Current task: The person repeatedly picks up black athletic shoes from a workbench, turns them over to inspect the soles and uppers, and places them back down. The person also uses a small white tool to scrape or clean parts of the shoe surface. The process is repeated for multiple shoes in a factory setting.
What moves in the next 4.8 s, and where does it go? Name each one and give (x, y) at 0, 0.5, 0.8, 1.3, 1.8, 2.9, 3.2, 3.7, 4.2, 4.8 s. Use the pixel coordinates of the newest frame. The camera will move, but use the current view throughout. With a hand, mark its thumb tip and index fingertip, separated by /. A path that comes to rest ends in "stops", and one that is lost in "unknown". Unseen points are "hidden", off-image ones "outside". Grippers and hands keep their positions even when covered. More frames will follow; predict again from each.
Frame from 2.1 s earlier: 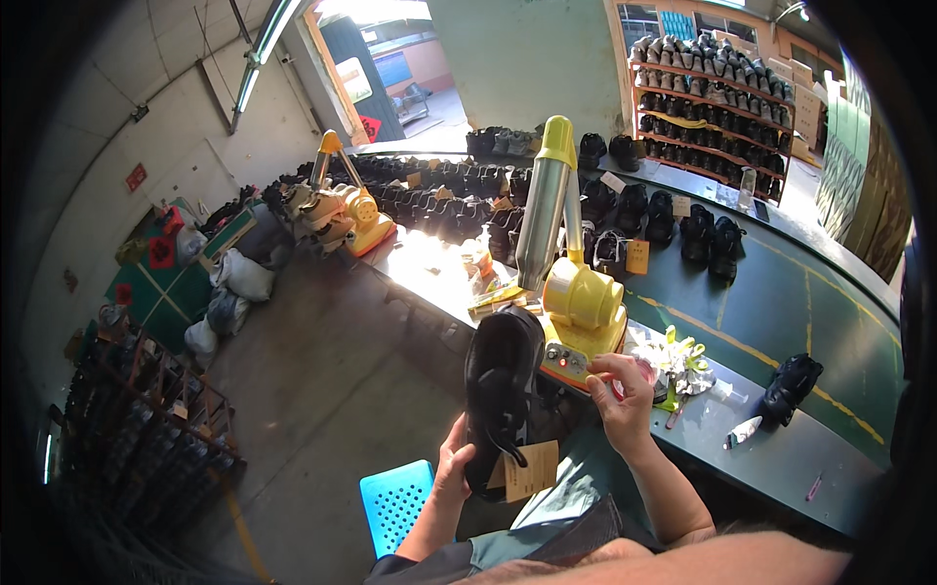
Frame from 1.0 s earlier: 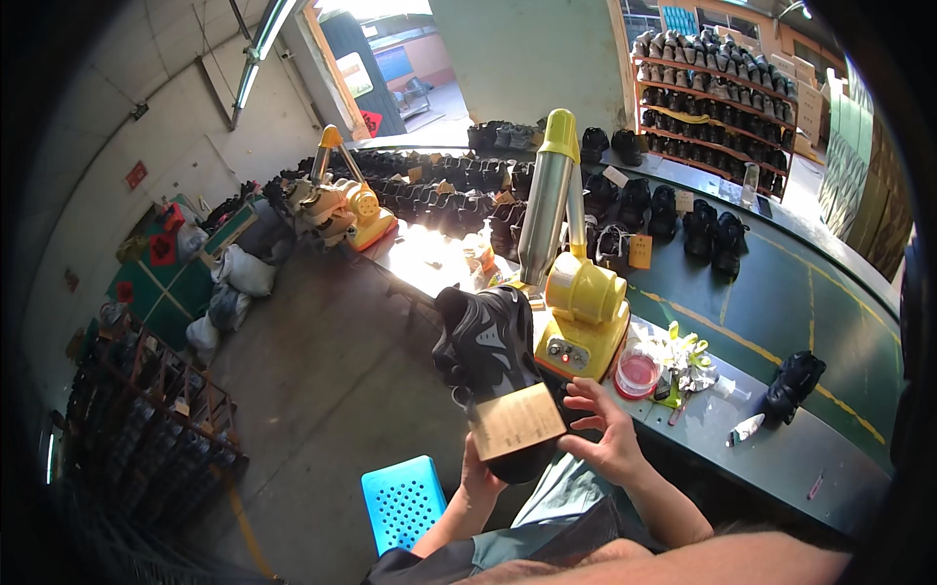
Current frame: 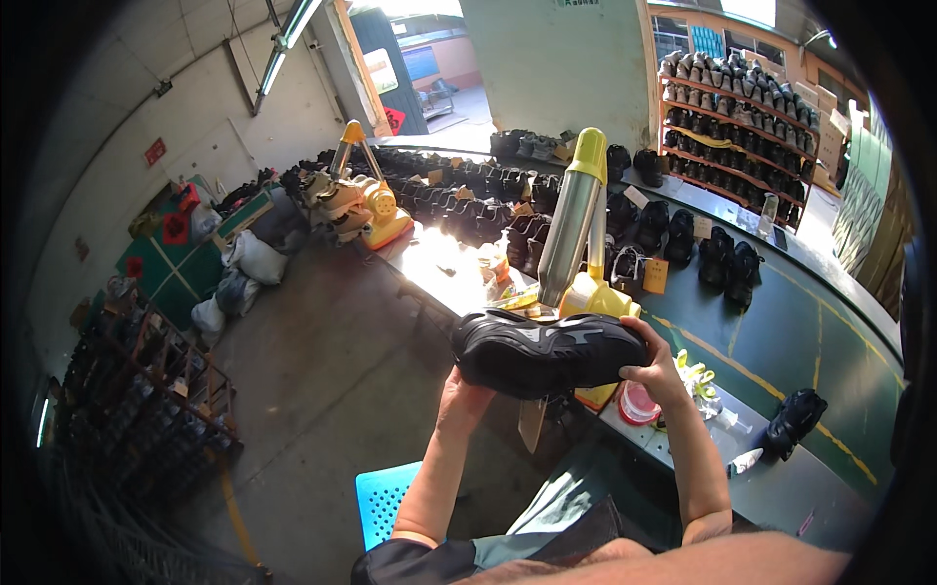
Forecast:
black sneaker with paper tag: (549, 355) (590, 359) (599, 369) (603, 385) (587, 377) (602, 421) (618, 484) (630, 503) (611, 508) (592, 529)
left hand: (467, 372)/(479, 344) (511, 365)/(520, 344) (524, 360)/(537, 347) (544, 362)/(550, 350) (519, 365)/(529, 351) (536, 417)/(541, 385) (562, 460)/(577, 435) (597, 496)/(587, 450) (577, 501)/(565, 448) (567, 532)/(576, 496)
right hand: (624, 377)/(620, 320) (663, 394)/(665, 336) (665, 421)/(673, 367) (653, 446)/(667, 402) (646, 437)/(659, 384) (654, 470)/(674, 405) (654, 543)/(682, 485) (665, 550)/(692, 506) (643, 554)/(672, 516) (646, 549)/(650, 499)

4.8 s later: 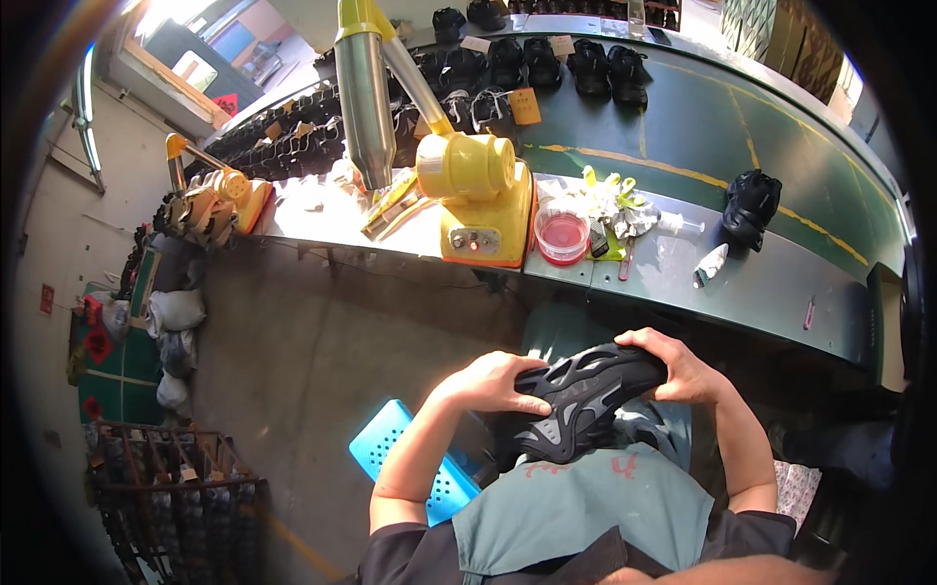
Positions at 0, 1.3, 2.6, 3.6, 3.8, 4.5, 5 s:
black sneaker with paper tag: (574, 401) (569, 409) (709, 340) (684, 371) (730, 356) (737, 209) (782, 187)
black sneaker: (750, 209) (750, 209) (750, 209) (750, 209) (750, 209) (750, 209) (820, 223)
left hand: (548, 416)/(541, 370) (579, 390)/(587, 380) (648, 391)/(642, 324) (687, 378)/(659, 329) (678, 386)/(664, 330) (645, 380)/(640, 364) (611, 369)/(607, 362)
right hand: (645, 400)/(621, 345) (625, 426)/(625, 336) (712, 382)/(717, 331) (713, 361)/(685, 357) (765, 351)/(727, 339) (814, 236)/(833, 229) (781, 220)/(796, 196)

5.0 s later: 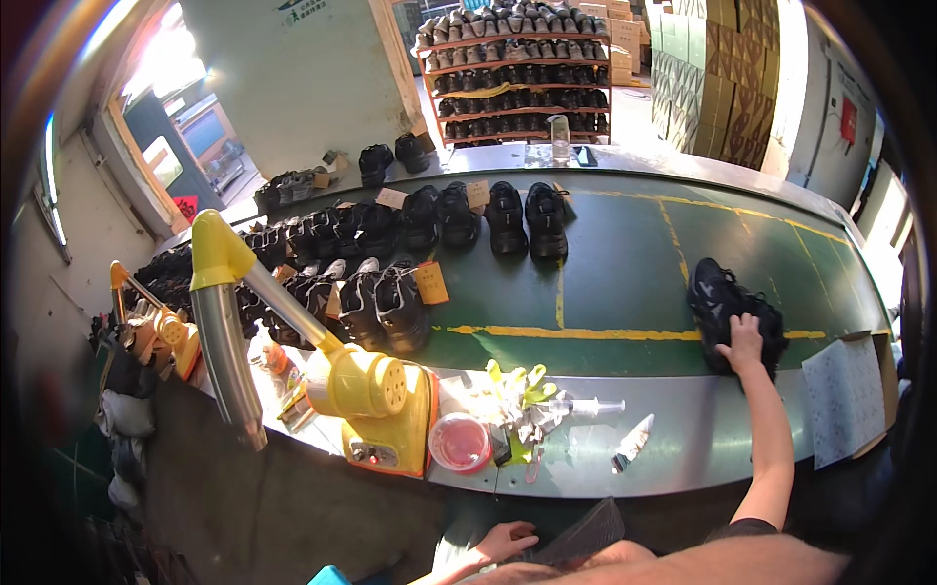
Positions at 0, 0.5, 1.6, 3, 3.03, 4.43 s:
black sneaker: (763, 332) (787, 329) (787, 329) (787, 329) (787, 329) hidden
black sneaker with grey trim: (507, 219) (501, 220) (656, 415) (376, 532) (374, 527) (248, 525)
black sneaker with grey trim and tag: (548, 221) (542, 210) (714, 397) (701, 436) stops
small white tube: (632, 442) hidden (615, 424) (576, 453) stops
left hand: (537, 538)/(535, 528) (522, 522)/(525, 519) (626, 467)/(625, 435) (362, 570)/(367, 534) (357, 566)/(363, 530) (240, 574)/(215, 548)
right hand: (718, 345)/(733, 315) (508, 235)/(510, 211) (688, 453)/(697, 441) (364, 478)/(356, 475) (363, 465)/(355, 467) (311, 507)/(321, 496)

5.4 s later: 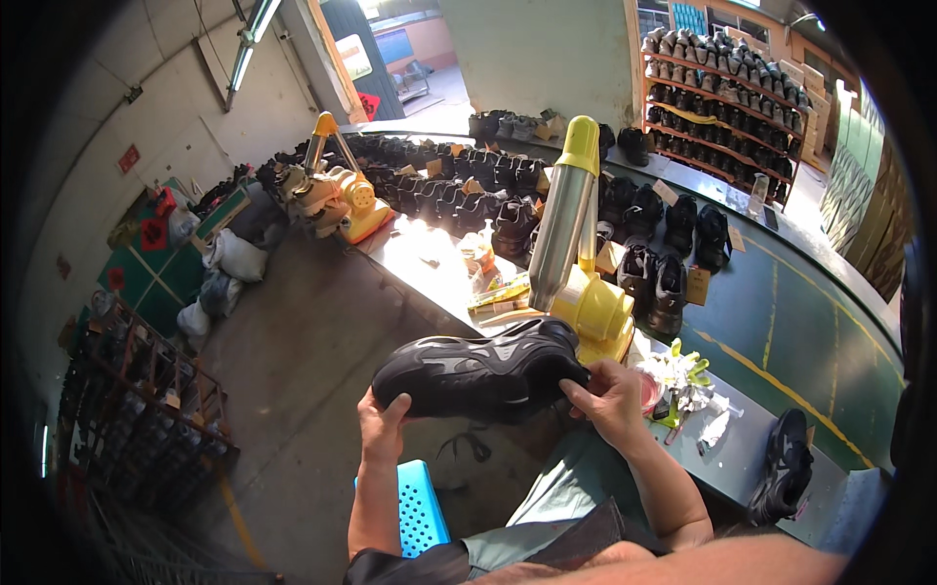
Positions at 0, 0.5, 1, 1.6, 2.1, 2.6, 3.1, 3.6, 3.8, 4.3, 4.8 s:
black sneaker with grey trim: (477, 373) (461, 387) (482, 418) (504, 424) (527, 417) (548, 410) (538, 373) (512, 361) (535, 362) (579, 373) (584, 391)
left hand: (409, 394)/(406, 369) (399, 433)/(401, 404) (440, 492)/(436, 433) (488, 506)/(487, 457) (456, 417)/(468, 409) (489, 386)/(496, 380) (471, 376)/(475, 368) (449, 374)/(454, 366) (475, 373)/(478, 362) (523, 374)/(528, 365) (548, 381)/(542, 388)
right hand: (563, 385)/(579, 383) (532, 378)/(547, 372) (531, 378)/(543, 370) (526, 456)/(539, 404) (549, 460)/(557, 387) (597, 442)/(593, 384) (618, 416)/(620, 369) (600, 389)/(597, 347) (621, 397)/(619, 356) (652, 424)/(656, 381) (632, 469)/(641, 427)

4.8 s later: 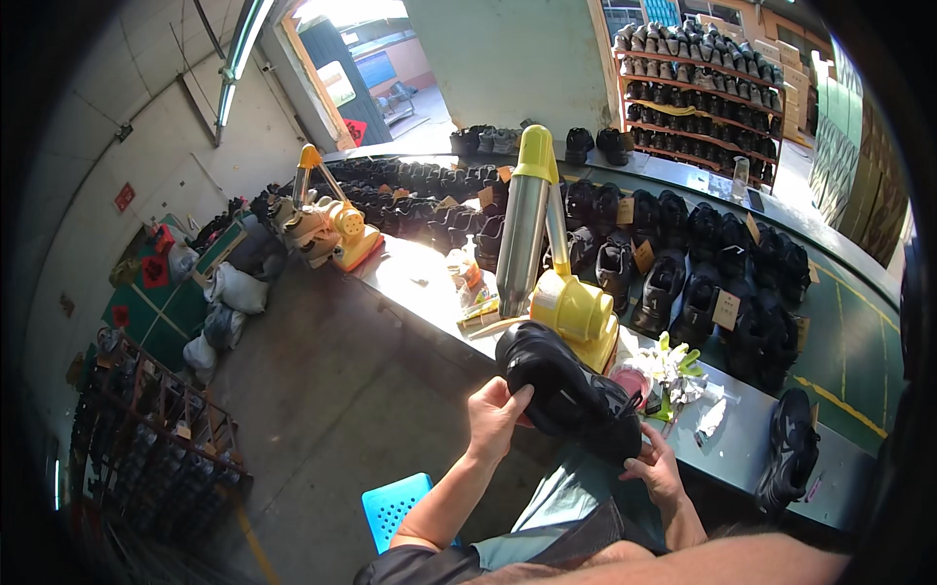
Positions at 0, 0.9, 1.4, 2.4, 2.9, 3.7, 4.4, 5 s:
black sneaker with grey trim: (568, 392) (584, 524) (588, 536) (581, 536) (582, 523) (656, 499) (655, 498) (688, 495)
left hand: (528, 384)/(524, 392) (584, 520)/(586, 486) (573, 538)/(571, 504) (569, 533)/(571, 509) (609, 518)/(625, 492) (649, 486)/(646, 446) (662, 473)/(670, 473) (665, 527)/(680, 499)
right hand: (625, 466)/(632, 424) (623, 512)/(615, 495) (604, 533)/(627, 496) (595, 531)/(618, 503) (608, 532)/(638, 497) (654, 512)/(721, 475) (709, 508)/(729, 475) (665, 550)/(673, 533)

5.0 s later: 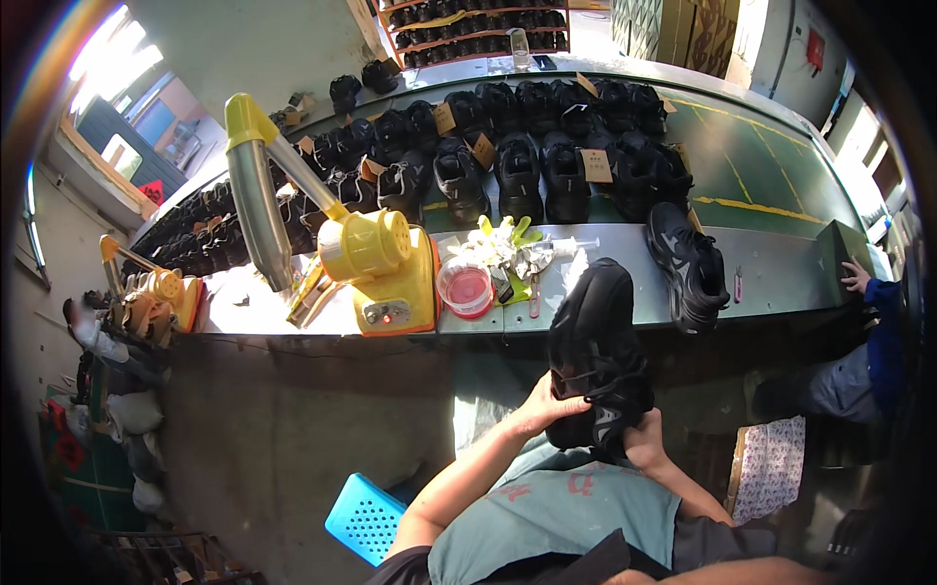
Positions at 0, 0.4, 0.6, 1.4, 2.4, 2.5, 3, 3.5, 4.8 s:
black sneaker with grey trim: (597, 358) (598, 379) (600, 380) (600, 384) (597, 359) (598, 361) (653, 277) (646, 271) (646, 271)
black sneaker with grey trim and tag: (687, 266) (687, 266) (687, 266) (687, 266) (687, 266) (687, 266) (687, 266) (699, 262) (332, 374)
left hand: (590, 405)/(590, 367) (596, 402)/(594, 373) (592, 407)/(596, 379) (583, 430)/(584, 397) (593, 388)/(589, 329) (595, 389)/(590, 331) (636, 362)/(630, 305) (652, 351)/(645, 293) (325, 464)/(317, 432)
right hand: (611, 422)/(607, 402) (628, 387)/(651, 327) (606, 374)/(630, 312) (605, 369)/(621, 330) (595, 376)/(628, 317) (595, 378)/(629, 320) (649, 255)/(663, 223) (722, 318)/(729, 304) (371, 323)/(371, 319)

